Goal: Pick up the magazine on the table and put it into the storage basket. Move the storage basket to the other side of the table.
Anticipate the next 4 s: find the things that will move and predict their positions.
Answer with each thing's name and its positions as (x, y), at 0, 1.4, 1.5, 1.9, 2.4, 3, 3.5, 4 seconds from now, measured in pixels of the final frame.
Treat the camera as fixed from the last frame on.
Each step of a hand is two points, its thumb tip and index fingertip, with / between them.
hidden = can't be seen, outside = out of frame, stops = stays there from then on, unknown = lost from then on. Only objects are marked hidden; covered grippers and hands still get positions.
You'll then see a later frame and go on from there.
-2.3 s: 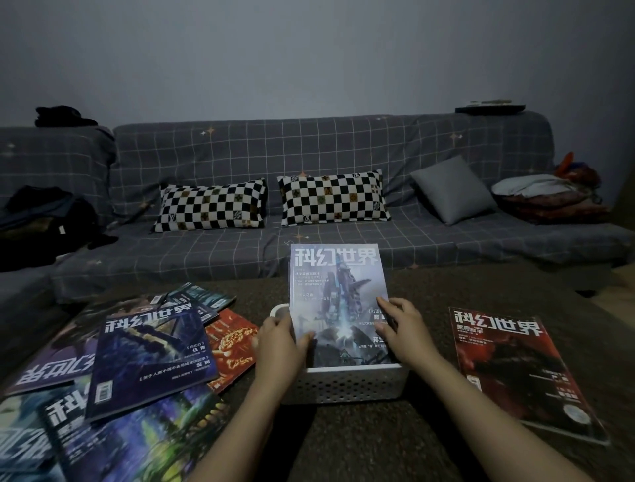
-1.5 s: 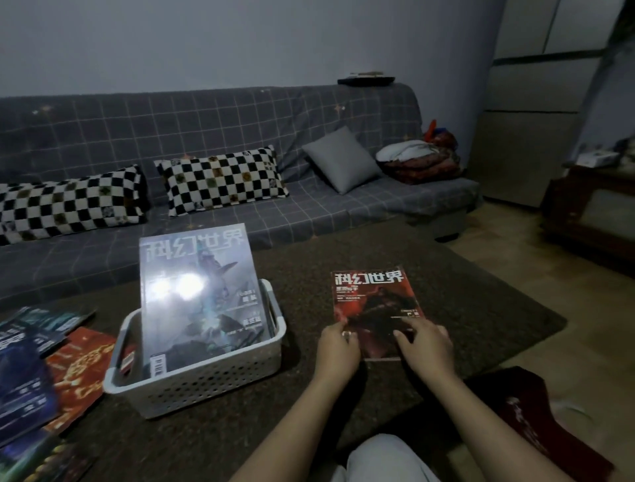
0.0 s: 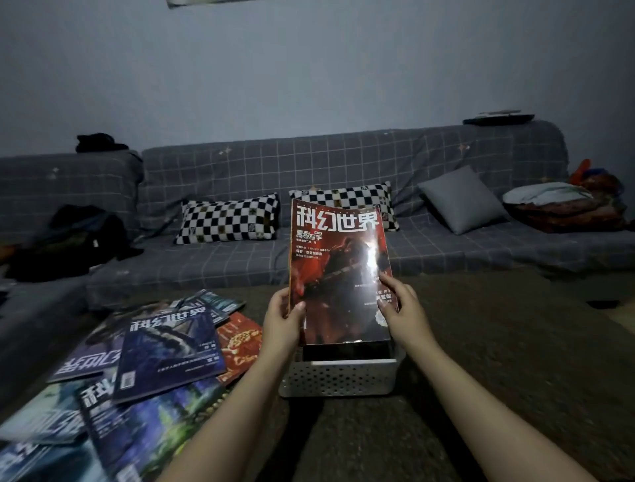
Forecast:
dark red magazine with a black figure: (340, 272) (331, 305) (329, 305) (325, 307) (324, 303) (336, 305) (331, 288) (332, 303)
left hand: (301, 304)/(300, 290) (298, 322)/(291, 310) (291, 324)/(283, 314) (224, 344)/(234, 342) (283, 315)/(289, 307) (301, 269)/(304, 277) (296, 253)/(298, 247) (297, 259)/(289, 248)
right hand: (380, 301)/(379, 273) (360, 324)/(368, 301) (342, 324)/(347, 301) (253, 347)/(253, 327) (321, 319)/(331, 297) (353, 271)/(356, 269) (356, 250)/(367, 237) (357, 259)/(367, 250)

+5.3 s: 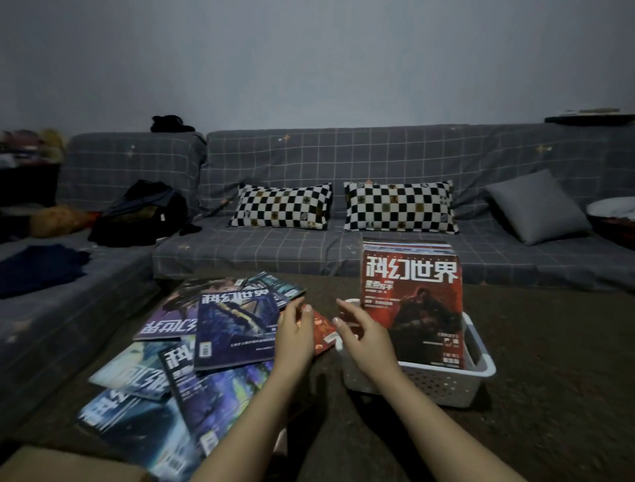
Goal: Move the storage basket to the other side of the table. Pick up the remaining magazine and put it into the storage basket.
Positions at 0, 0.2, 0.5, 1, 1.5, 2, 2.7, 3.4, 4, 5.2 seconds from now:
dark blue magazine with a gold streak: (237, 326) (237, 326) (239, 323) (244, 331) (296, 292) (416, 282) (412, 306) stops
purple and green forest-cover magazine: (218, 393) (218, 393) (218, 393) (218, 393) (218, 393) (218, 393) (218, 393) (218, 393) (218, 393) (308, 338)
left hand: (306, 306)/(306, 298) (269, 317)/(269, 311) (226, 337)/(219, 334) (213, 345)/(205, 339) (239, 322)/(233, 308) (369, 308)/(361, 296) (369, 323)/(356, 326) (365, 318)/(354, 312) (259, 362)/(259, 358) (266, 343)/(263, 321)
right hand: (334, 320)/(335, 301) (293, 326)/(293, 309) (263, 337)/(269, 324) (274, 342)/(285, 335) (334, 312)/(341, 308) (455, 306)/(463, 302) (446, 335)/(461, 337) (452, 329)/(467, 323) (300, 367)/(300, 354) (355, 315)/(359, 300)

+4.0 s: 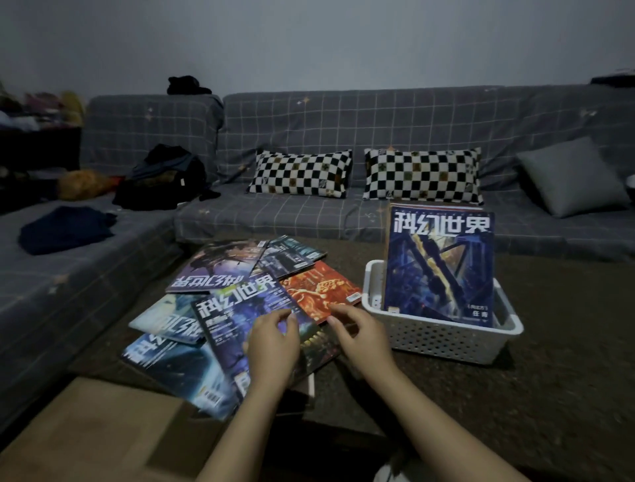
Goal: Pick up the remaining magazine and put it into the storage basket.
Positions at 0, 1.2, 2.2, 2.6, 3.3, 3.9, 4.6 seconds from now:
purple and green forest-cover magazine: (253, 323) (339, 289) (440, 267) (439, 270) (438, 265) (444, 267) (444, 267)
left hand: (289, 313)/(288, 310) (298, 293)/(295, 272) (395, 248)/(386, 237) (391, 244)/(384, 239) (382, 251)/(377, 244) (258, 288)/(259, 286) (247, 281)/(239, 283)
right hand: (328, 318)/(328, 307) (386, 270)/(389, 257) (484, 266)/(487, 262) (495, 259)/(494, 248) (455, 265)/(458, 249) (289, 291)/(289, 280) (276, 290)/(275, 283)

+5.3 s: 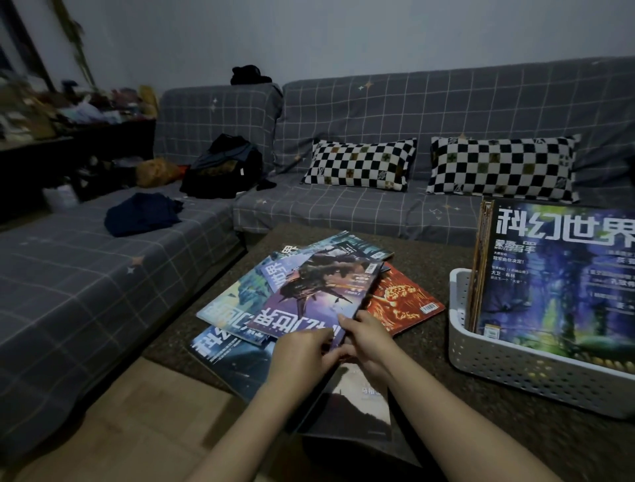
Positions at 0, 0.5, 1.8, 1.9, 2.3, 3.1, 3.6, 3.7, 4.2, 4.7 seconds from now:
purple magazine with a spiky spaceship: (319, 295) (388, 328) (579, 246) (579, 265) (566, 284) (590, 270) (581, 286) (587, 287) (586, 285) (594, 288)
left hand: (347, 345)/(329, 338) (380, 302)/(375, 257) (501, 228)/(509, 236) (502, 239)/(504, 240) (504, 251)/(475, 227) (528, 212)/(513, 208) (517, 226)/(507, 220) (524, 222)/(508, 221) (541, 207)/(510, 211) (531, 224)/(479, 211)
right hand: (336, 317)/(333, 316) (416, 288)/(412, 288) outside outside (618, 274)/outside outside/(632, 226) (634, 263)/(625, 237) outside/(629, 236) outside/(623, 233) outside

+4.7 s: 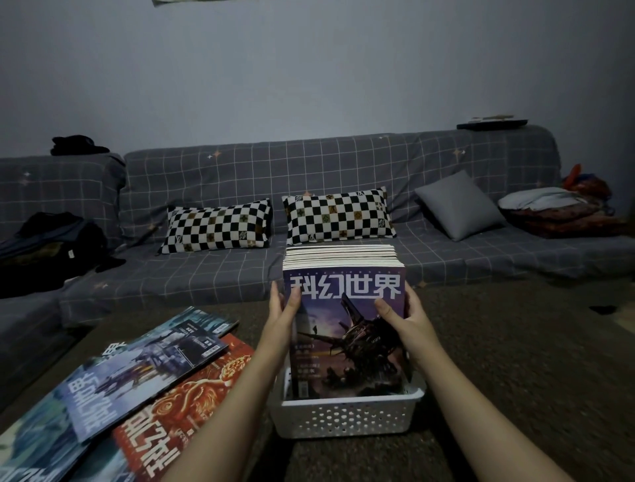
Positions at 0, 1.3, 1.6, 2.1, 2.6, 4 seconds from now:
purple magazine with a spiky spaceship: (347, 333) (330, 339) stops
orange-red illustrated magazine: (189, 403) (189, 403) (188, 405) (166, 447) (163, 476) outside
left hand: (300, 287)/(277, 276) (175, 439)/(172, 421) (168, 445)/(171, 432) outside outside (250, 393)/(240, 358)
right hand: (373, 303)/(396, 278) (202, 435)/(202, 432) (199, 420)/(206, 430) (197, 456)/(203, 453) (194, 461)/(197, 455) (258, 413)/(263, 417)

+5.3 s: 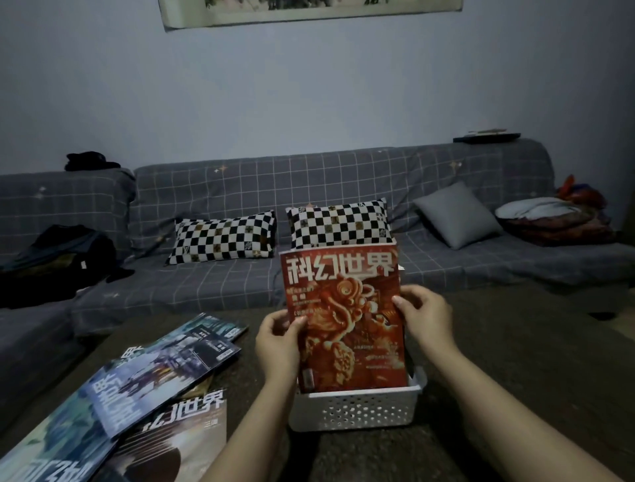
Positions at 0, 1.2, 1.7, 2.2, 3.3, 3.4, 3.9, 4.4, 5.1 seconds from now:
lavender magazine with an industrial tower: (162, 378) (162, 378) (162, 378) (158, 376) (297, 436) (319, 447) (361, 328) (348, 314) (355, 331)
left hand: (304, 317)/(295, 315) (232, 368)/(236, 368) (156, 402)/(144, 395) (160, 408)/(144, 418) (262, 370)/(256, 357) (288, 367)/(277, 365) (296, 310)/(298, 320) (306, 324)/(305, 324) (310, 342)/(300, 344)
right hand: (395, 295)/(391, 289) (271, 382)/(269, 377) (179, 416)/(183, 402) (188, 397)/(187, 398) (279, 346)/(271, 343) (297, 341)/(294, 336) (402, 286)/(452, 243) (392, 306)/(393, 303) (398, 340)/(407, 330)

